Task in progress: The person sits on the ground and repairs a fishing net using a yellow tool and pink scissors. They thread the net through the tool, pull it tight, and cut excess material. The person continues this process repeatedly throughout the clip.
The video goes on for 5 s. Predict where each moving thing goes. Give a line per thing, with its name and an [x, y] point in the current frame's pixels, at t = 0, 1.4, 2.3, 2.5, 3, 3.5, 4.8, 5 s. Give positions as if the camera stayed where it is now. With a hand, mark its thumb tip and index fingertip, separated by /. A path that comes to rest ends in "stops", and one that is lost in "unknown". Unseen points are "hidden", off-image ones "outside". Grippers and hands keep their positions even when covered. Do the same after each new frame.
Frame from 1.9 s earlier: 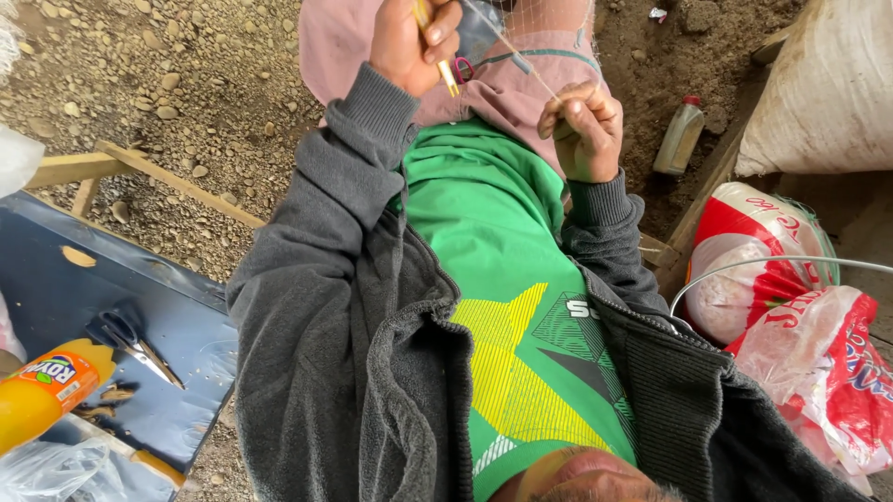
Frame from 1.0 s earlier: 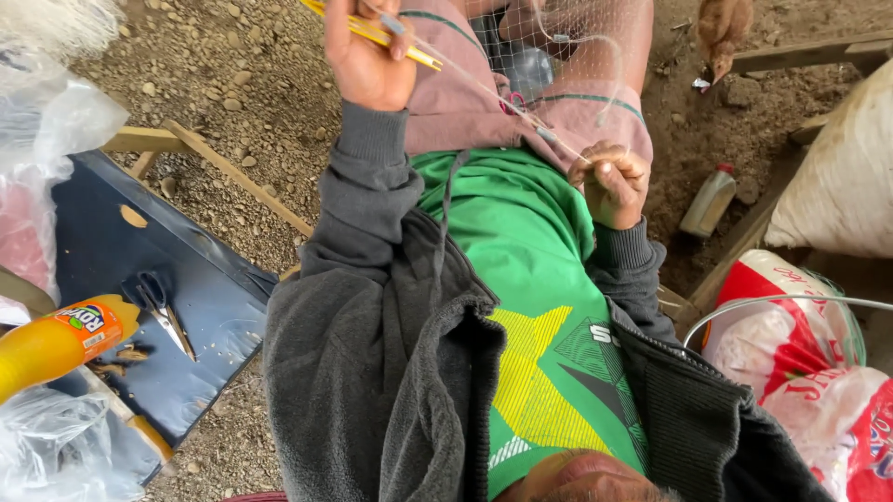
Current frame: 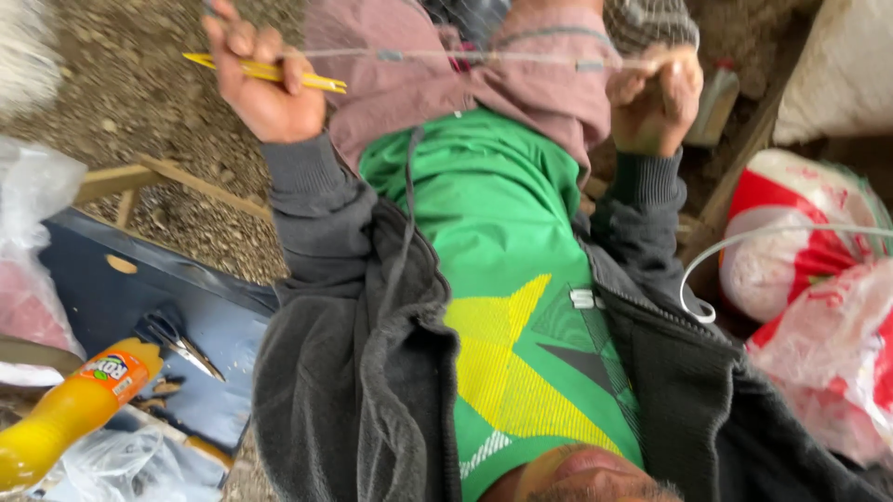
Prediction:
yellow netting needle: [264, 71] [488, 37] [285, 44] [370, 31] [418, 101] [360, 91] [299, 86] [295, 90]
fishing net with weighted line: [488, 31] [597, 7] [597, 15] [635, 13] [639, 15] [592, 28] [520, 41] [512, 38]
left hand: [207, 33]/[218, 4] outside outside/[269, 4] outside [431, 56]/[443, 60] [338, 42]/[346, 26] [257, 43]/[274, 29] [258, 46]/[274, 33]
right hand: [672, 63]/[651, 73] [662, 88]/[622, 130] [780, 143]/[713, 173] [888, 120]/[814, 123] [874, 121]/[813, 118] [820, 65]/[784, 45] [818, 58]/[771, 48] [780, 61]/[726, 61]

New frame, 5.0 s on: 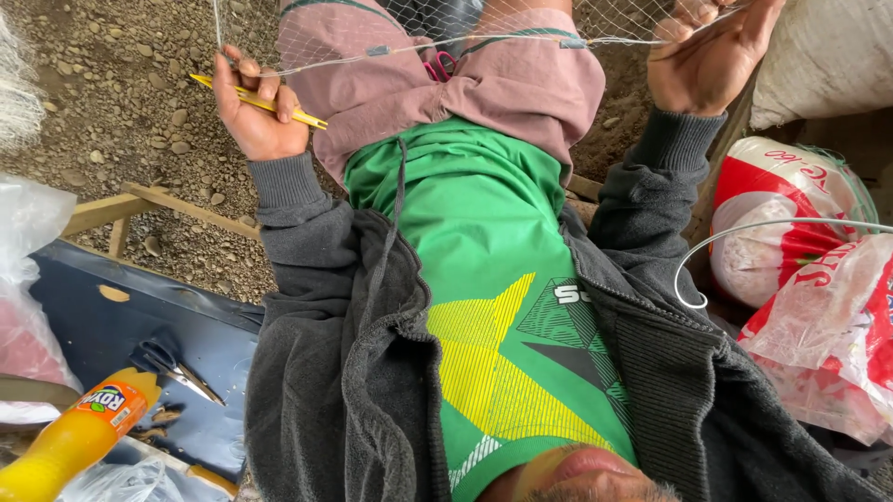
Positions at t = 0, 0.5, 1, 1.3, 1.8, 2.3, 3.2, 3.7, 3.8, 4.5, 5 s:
yellow netting needle: [258, 100] [282, 119] [293, 116] [284, 106] [276, 60] [317, 46] [434, 94] [424, 105] [423, 101] [433, 73] [452, 58]
fishing net with weighted line: [460, 24] [425, 37] [409, 12] outside [428, 31] [455, 26] [479, 31] [484, 39] [483, 38] [520, 32] [519, 30]
left hand: [215, 61]/[230, 47] [256, 71]/[271, 64] [272, 70]/[288, 63] [250, 57]/[269, 49] [249, 5]/[270, 13] outside [452, 57]/[464, 70] [438, 69]/[447, 77] [441, 65]/[453, 72] [451, 64]/[456, 65] [442, 65]/[449, 69]
right hand: [730, 15]/[674, 22] outside [605, 3]/outside [585, 9]/[552, 18] [576, 47]/[583, 29] [583, 68]/[583, 43] [561, 75]/[552, 80] [567, 70]/[560, 73] [563, 72]/[556, 71] [603, 61]/[589, 62] [598, 66]/[580, 65]

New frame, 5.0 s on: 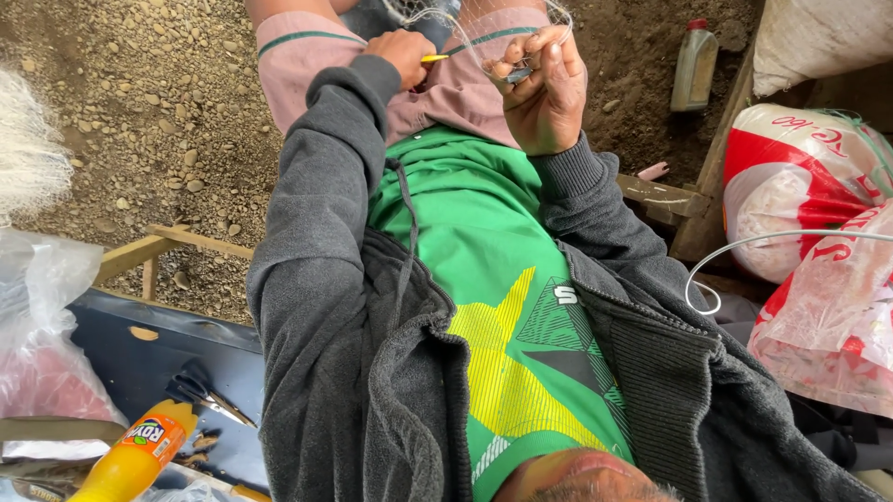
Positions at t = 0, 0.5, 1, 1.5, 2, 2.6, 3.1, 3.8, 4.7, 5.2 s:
yellow netting needle: [426, 59] [378, 44] [362, 120] [336, 128] [288, 164] [391, 163] [393, 161] [392, 163] stops
pink-handled scissors: hidden [393, 64] [387, 99] [373, 105] [313, 108] [445, 134] stops
fishing net with weighted line: [467, 24] [472, 18] [459, 15] [449, 43] [449, 54] [468, 39] [459, 40] stops
left hand: [417, 67]/[424, 70] [372, 49]/[369, 49] [367, 118]/[358, 110] [354, 130]/[339, 117] [320, 146]/[312, 132] [440, 185]/[436, 155] [439, 172]/[429, 149] [430, 166]/[429, 155] [437, 179]/[431, 165] [444, 181]/[433, 169]
right hand: [553, 47]/[536, 50] [554, 38]/[535, 43] [557, 23]/[536, 35] [505, 79]/[474, 74] [476, 104]/[472, 101] [494, 64]/[488, 65] [493, 67]/[490, 71] [492, 68]/[489, 72] [493, 66]/[490, 66] [494, 66]/[492, 63]

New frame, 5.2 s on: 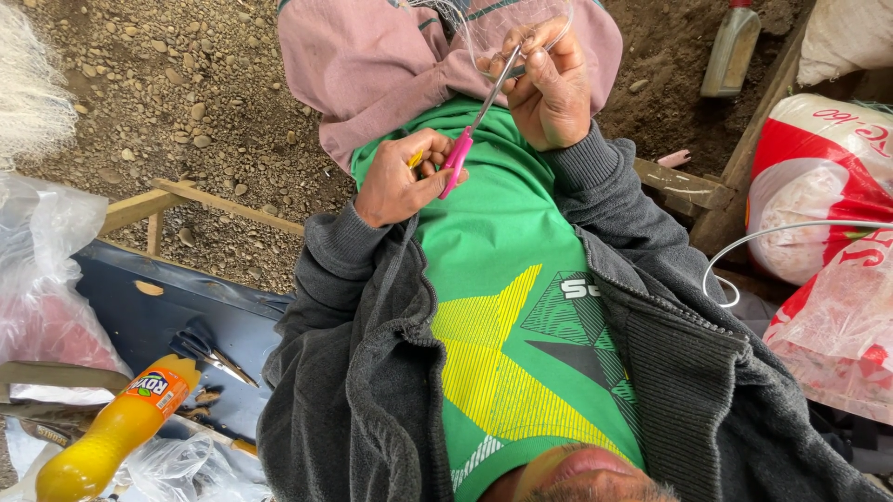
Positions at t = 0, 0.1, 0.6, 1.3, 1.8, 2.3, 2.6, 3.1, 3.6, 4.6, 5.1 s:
pink-handled scissors: [476, 123] [476, 123] [473, 122] [471, 112] [461, 112] [462, 110] [463, 109] [461, 108] [466, 105] [458, 100] [459, 97]
left hand: [466, 175]/[456, 161] [466, 175]/[455, 161] [464, 171]/[456, 166] [461, 160]/[460, 167] [452, 157]/[450, 165] [454, 156]/[450, 164] [453, 152]/[450, 164] [452, 152]/[450, 163] [461, 155]/[452, 147] [440, 145]/[416, 113] [439, 142]/[418, 115]
right hand: [533, 55]/[531, 51] [530, 56]/[531, 51] [528, 50]/[527, 47] [521, 37]/[522, 33] [522, 23]/[522, 20] [514, 22]/[512, 22] [514, 23]/[512, 21] [513, 21]/[511, 19] [519, 21]/[520, 19] [520, 45]/[530, 38] [516, 49]/[523, 42]

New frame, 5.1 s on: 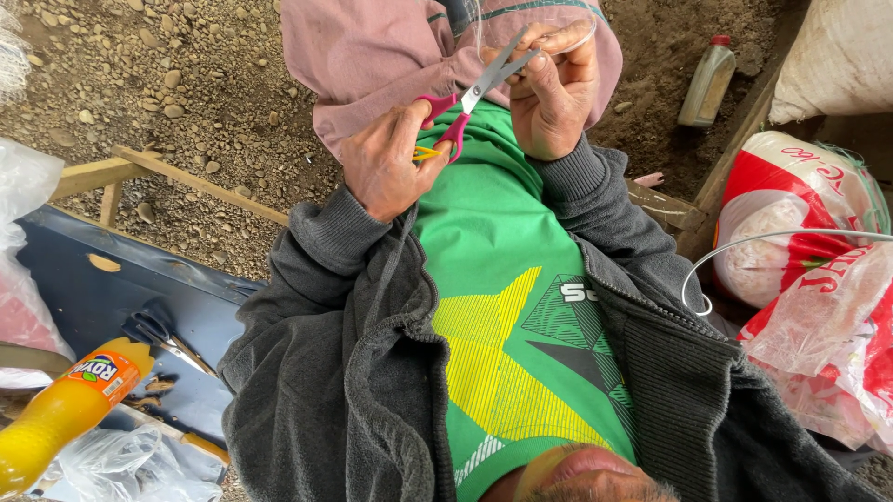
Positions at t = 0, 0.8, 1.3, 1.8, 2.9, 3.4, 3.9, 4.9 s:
yellow netting needle: [421, 153] [422, 152] [423, 149] [421, 150] [368, 117] hidden hidden [464, 85]
pink-handled scissors: [470, 98] [468, 97] [465, 93] [462, 94] [413, 81] hidden hidden [490, 124]
fishing net with weighted line: [522, 17] [515, 19] [515, 20] [513, 21] [513, 22] [592, 35] [607, 55] [619, 31]
left hand: [444, 140]/[428, 111] [441, 135]/[430, 111] [438, 132]/[428, 109] [435, 123]/[428, 109] [387, 112]/[371, 82] unknown
right hand: [536, 56]/[543, 51] [526, 63]/[534, 57] [523, 64]/[532, 56] [522, 64]/[531, 55] [567, 20]/[560, 15] [648, 19]/outside [681, 59]/[682, 38] [705, 62]/[691, 53]

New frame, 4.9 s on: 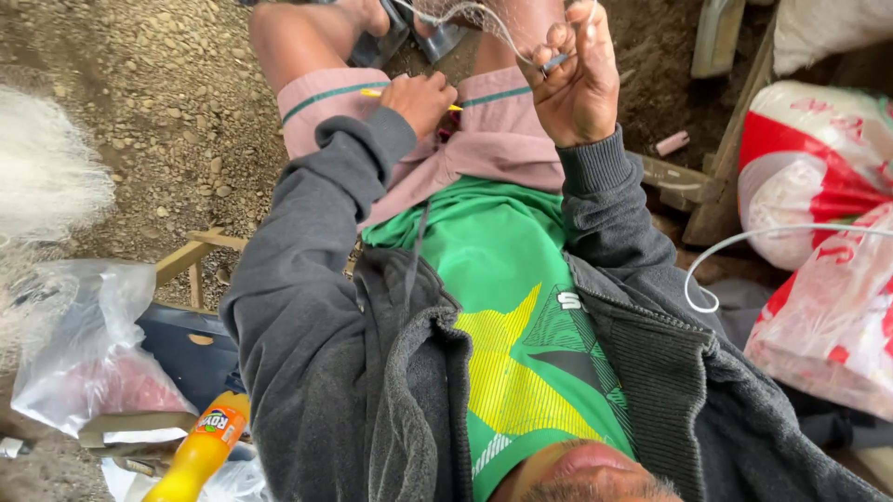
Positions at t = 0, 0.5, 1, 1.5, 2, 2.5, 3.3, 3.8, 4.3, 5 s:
yellow netting needle: [410, 100] [399, 118] [340, 111] [324, 120] [322, 110] [330, 96] [327, 94] [329, 93] stops
fishing net with weighted line: [495, 21] [414, 30] [348, 54] [345, 54] [347, 58] [359, 44] [354, 39] [359, 41] [360, 40] [365, 29]
left hand: [431, 111]/[442, 103] [376, 67]/[419, 50] [303, 67]/[321, 64] [286, 80]/[299, 73] [286, 68]/[302, 70] [299, 52]/[315, 51] [292, 46]/[312, 43] [297, 48]/[317, 49] [297, 46]/[315, 46] [301, 39]/[321, 39]
right hand: [587, 25]/[571, 20] [472, 61]/[464, 30] [402, 63]/[385, 73] [393, 39]/[374, 46] [398, 8]/[379, 33] outside/[390, 17] [389, 36]/[400, 1] [372, 51]/[391, 10] [381, 44]/outside [381, 39]/outside

